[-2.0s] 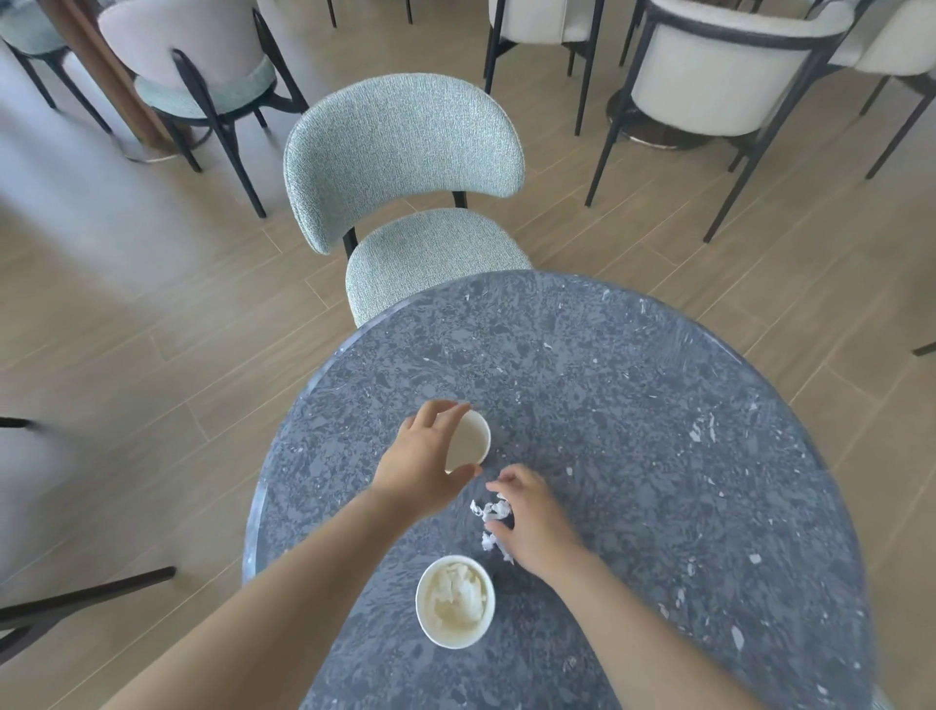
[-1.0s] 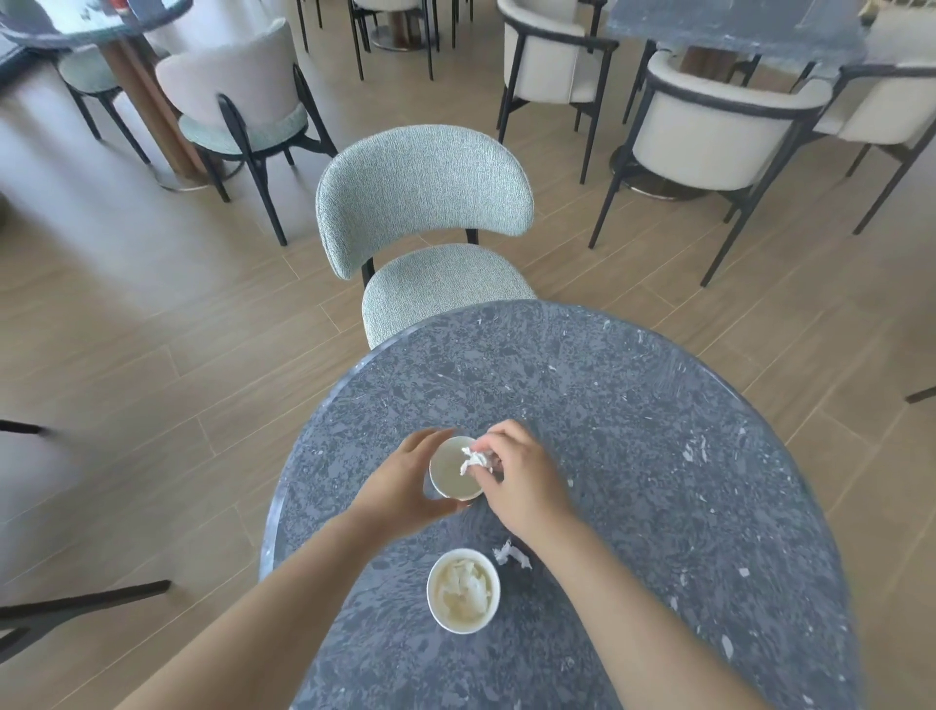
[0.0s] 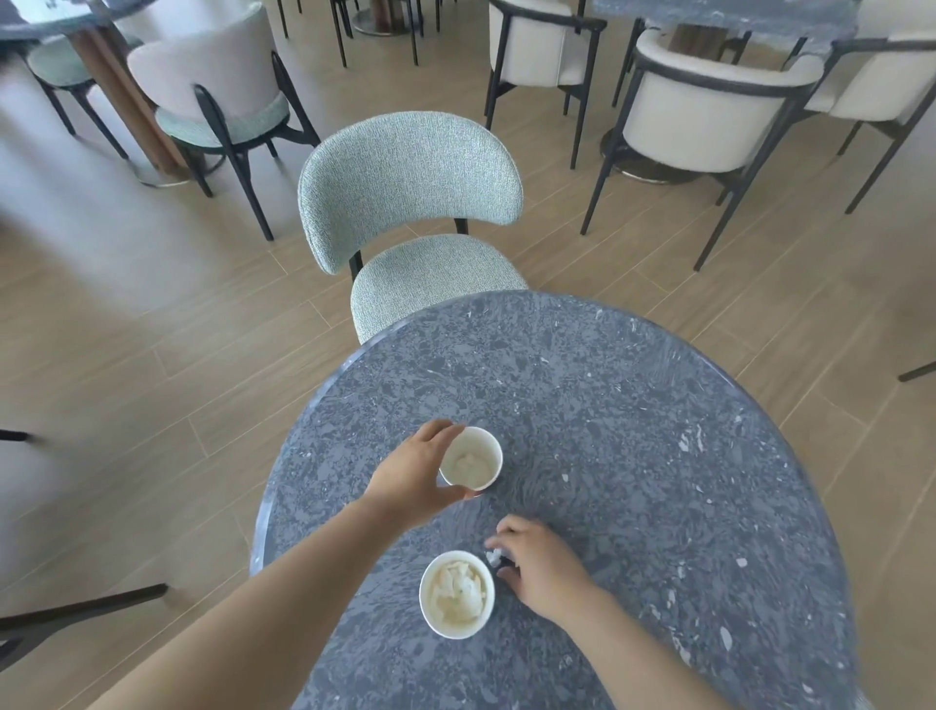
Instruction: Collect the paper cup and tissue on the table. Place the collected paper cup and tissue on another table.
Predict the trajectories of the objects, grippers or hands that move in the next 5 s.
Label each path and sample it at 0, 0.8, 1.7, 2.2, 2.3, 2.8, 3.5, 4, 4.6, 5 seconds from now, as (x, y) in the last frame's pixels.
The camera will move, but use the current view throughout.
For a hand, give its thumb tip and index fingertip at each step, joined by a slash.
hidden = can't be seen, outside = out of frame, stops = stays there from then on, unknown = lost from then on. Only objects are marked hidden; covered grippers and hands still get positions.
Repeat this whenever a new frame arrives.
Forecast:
red double-stacked paper cup: (471, 460) (468, 470) (497, 497) (501, 503) (509, 507) (494, 534) (270, 478) outside outside outside
red paper cup stuffed with tissue: (456, 594) (456, 594) (435, 561) (440, 566) (439, 562) (432, 554) (134, 541) outside outside outside
left hand: (475, 487)/(465, 419) (448, 499)/(438, 429) (414, 549)/(418, 513) (445, 565)/(448, 548) (462, 584)/(450, 564) (429, 562)/(434, 549) (166, 506)/(205, 487) outside outside outside
right hand: (497, 560)/(485, 538) (503, 469)/(489, 454) (512, 519)/(503, 512) (506, 542)/(489, 521) (516, 540)/(493, 529) (505, 545)/(496, 542) (279, 502)/(255, 486) outside outside outside

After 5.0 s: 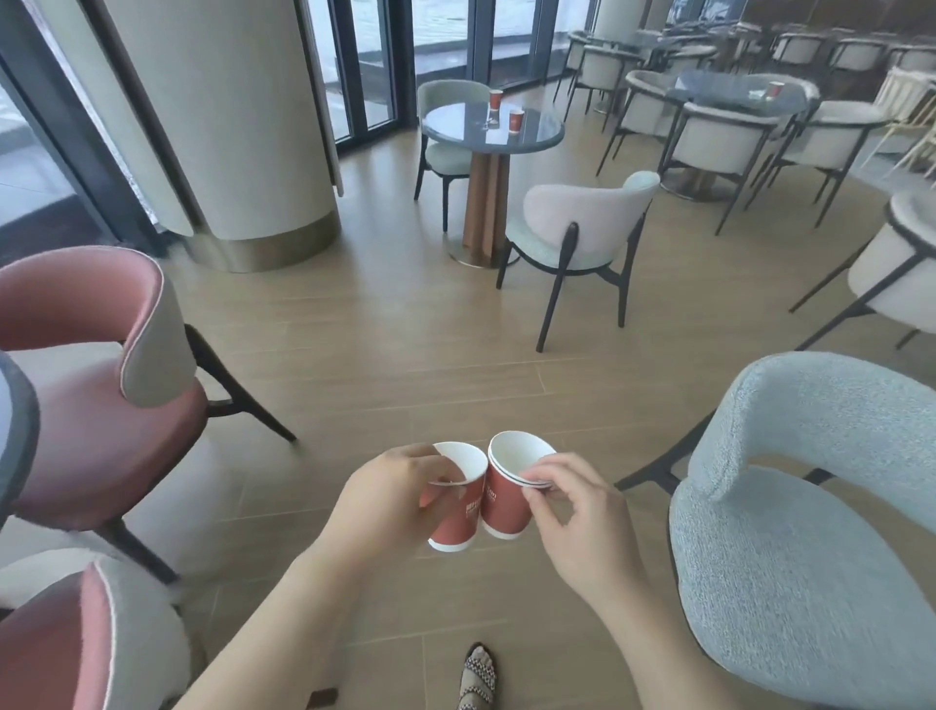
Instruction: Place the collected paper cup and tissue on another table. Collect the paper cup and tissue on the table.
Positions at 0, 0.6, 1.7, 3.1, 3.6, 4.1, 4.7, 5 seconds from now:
red double-stacked paper cup: (515, 482) (511, 269) (499, 116) stops
red paper cup stuffed with tissue: (455, 495) (478, 262) (481, 111) stops
left hand: (451, 485)/(462, 484) (475, 250)/(481, 250) (479, 106)/(482, 106) (476, 101)/(476, 105) (475, 108)/(478, 111) (481, 103)/(481, 105) (487, 104)/(487, 106) (488, 115)/(490, 115)
right hand: (531, 488)/(522, 482) (519, 261)/(515, 255) (502, 110)/(500, 106) (495, 109)/(494, 109) (497, 114)/(495, 115) (495, 105)/(494, 105) (496, 104)/(496, 105) (495, 114)/(494, 114)

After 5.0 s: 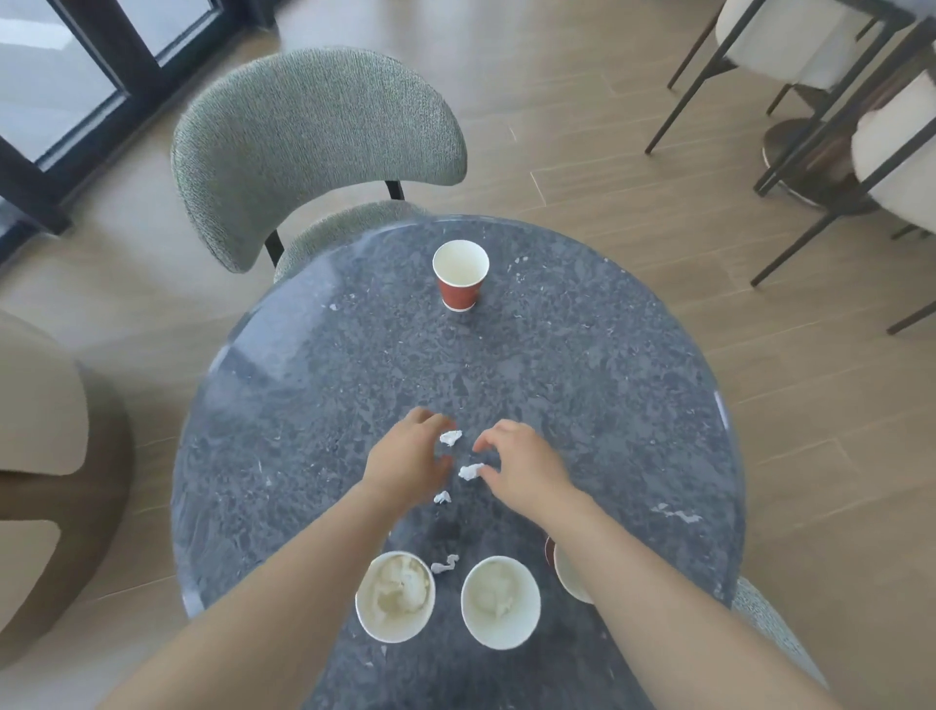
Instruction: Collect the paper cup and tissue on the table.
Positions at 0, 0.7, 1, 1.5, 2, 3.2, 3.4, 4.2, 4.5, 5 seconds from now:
red paper cup stuffed with tissue: (395, 596) (395, 596) (395, 596) (395, 596) (392, 572) (373, 475) (371, 477) (366, 495) stops
small white tissue wad: (450, 436) (432, 465) (416, 498) (378, 583) hidden hidden hidden hidden hidden hidden
larger white tissue wad: (471, 471) (463, 474) (444, 497) (416, 574) hidden hidden hidden hidden hidden hidden
tiny white tissue scrap: (442, 498) (442, 498) (442, 498) (442, 498) (442, 498) (430, 473) (391, 456) hidden hidden hidden
left hand: (449, 453)/(453, 424) (434, 467)/(444, 459) (422, 500)/(439, 485) (383, 586)/(403, 558) (358, 547)/(393, 527) (352, 464)/(356, 434) (350, 472)/(355, 440) (411, 598)/(438, 557) (434, 587)/(455, 555) (420, 561)/(447, 550)
right hand: (476, 459)/(473, 444) (472, 466)/(474, 462) (451, 491)/(455, 486) (421, 581)/(420, 572) (435, 550)/(433, 547) (436, 467)/(438, 469) (400, 454)/(397, 454) (490, 593)/(481, 565) (511, 592)/(489, 567) (529, 595)/(504, 574)

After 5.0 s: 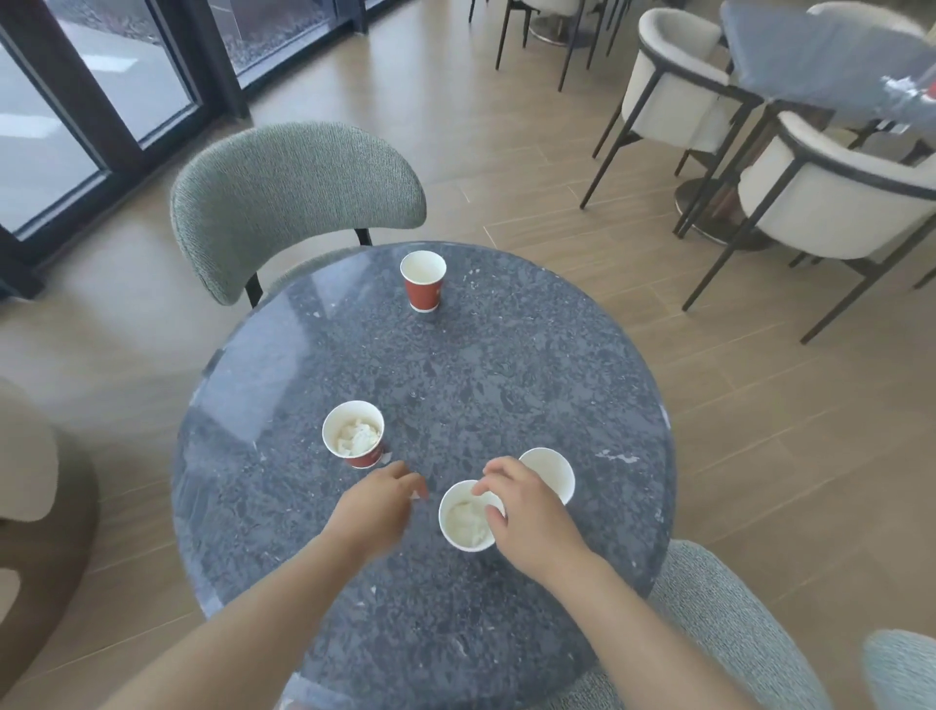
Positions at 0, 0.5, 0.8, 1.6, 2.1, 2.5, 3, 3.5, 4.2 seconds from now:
red paper cup stuffed with tissue: (355, 435) (355, 435) (356, 430) (392, 322) (423, 230) (421, 262) (458, 311) (561, 432) (540, 486)
red paper cup: (423, 280) (423, 280) (423, 280) (423, 280) (423, 280) (421, 284) (452, 336) (547, 459) (533, 508)
red paper cup: (547, 477) (547, 477) (547, 477) (547, 477) (547, 477) (547, 477) (547, 477) (547, 477) (529, 517)
left hand: (403, 498)/(426, 491) (368, 448)/(376, 429) (356, 456)/(373, 440) (388, 331)/(401, 326) (414, 240)/(425, 241) (409, 291)/(414, 277) (443, 327)/(450, 323) (503, 454)/(521, 409) (466, 515)/(488, 477)
right hand: (494, 499)/(473, 487) (464, 481)/(446, 474) (474, 490)/(461, 472) (450, 388)/(448, 366) (440, 246)/(437, 236) (433, 280)/(435, 271) (474, 332)/(474, 326) (571, 473)/(576, 461) (542, 526)/(544, 496)

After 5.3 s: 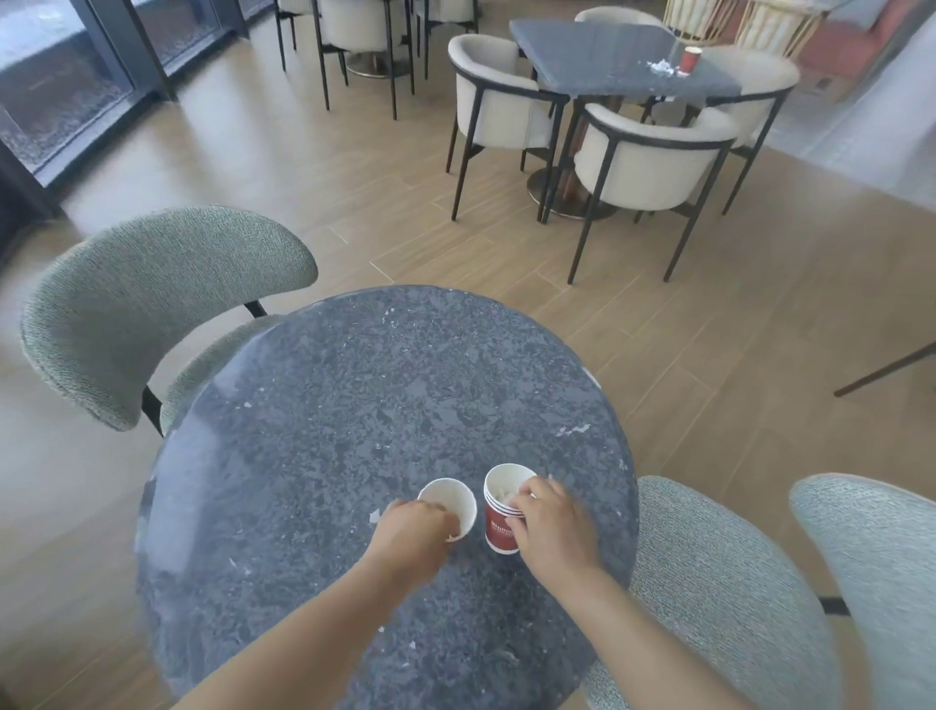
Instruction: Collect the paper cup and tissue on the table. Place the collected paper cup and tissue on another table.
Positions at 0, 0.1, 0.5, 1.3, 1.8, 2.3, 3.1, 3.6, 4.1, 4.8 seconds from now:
red double-stacked paper cup: (448, 509) (448, 517) (438, 524) (599, 628) outside hidden hidden hidden hidden outside
red paper cup stuffed with tissue: (509, 493) (505, 499) (500, 524) (702, 694) outside hidden hidden hidden hidden outside
red paper cup: (505, 514) (500, 519) (490, 546) outside outside hidden hidden hidden hidden outside
red paper cup: (503, 531) (496, 539) (483, 565) outside outside hidden hidden hidden hidden outside
left hand: (439, 534)/(449, 527) (431, 524)/(444, 517) (432, 527)/(451, 523) (600, 665)/(628, 665) outside unknown
right hand: (505, 511)/(509, 498) (500, 516)/(503, 506) (485, 548)/(484, 535) outside/(685, 705) outside unknown

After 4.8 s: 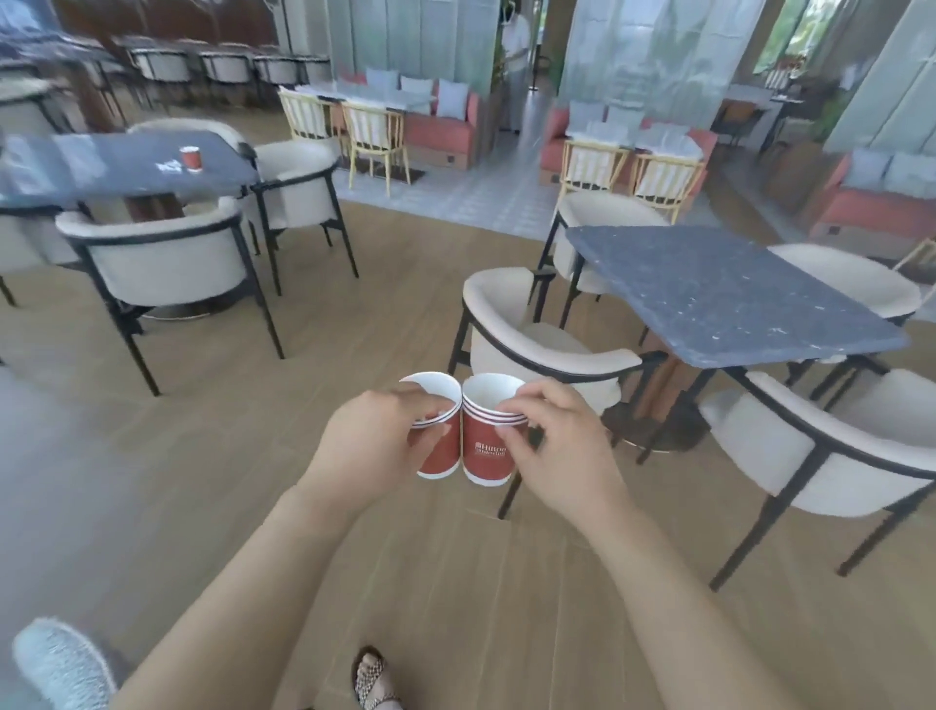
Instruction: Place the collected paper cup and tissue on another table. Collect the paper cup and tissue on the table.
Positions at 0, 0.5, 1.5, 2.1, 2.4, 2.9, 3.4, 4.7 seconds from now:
red double-stacked paper cup: (436, 423) (257, 272) (233, 168) (227, 130) (233, 123) (227, 115) (197, 117) (189, 142)
red paper cup stuffed with tissue: (493, 404) (297, 256) (252, 160) (244, 124) (247, 118) (239, 110) (212, 119) (172, 128)
red paper cup: (491, 425) (298, 270) (255, 167) (245, 130) (248, 123) (241, 114) (215, 122) (177, 131)
red paper cup: (488, 451) (299, 287) (257, 175) (245, 136) (249, 128) (243, 118) (218, 125) (180, 133)
left hand: (437, 424)/(446, 427) (256, 272)/(267, 266) (232, 164)/(236, 161) (226, 129)/(230, 127) (232, 122)/(235, 119) (224, 115)/(228, 112) (198, 120)/(200, 115) (165, 134)/(166, 137)
right hand: (504, 427)/(499, 413) (309, 271)/(302, 262) (262, 169)/(258, 164) (251, 135)/(248, 130) (251, 124)/(249, 120) (246, 117)/(244, 114) (218, 123)/(215, 121) (181, 133)/(180, 132)

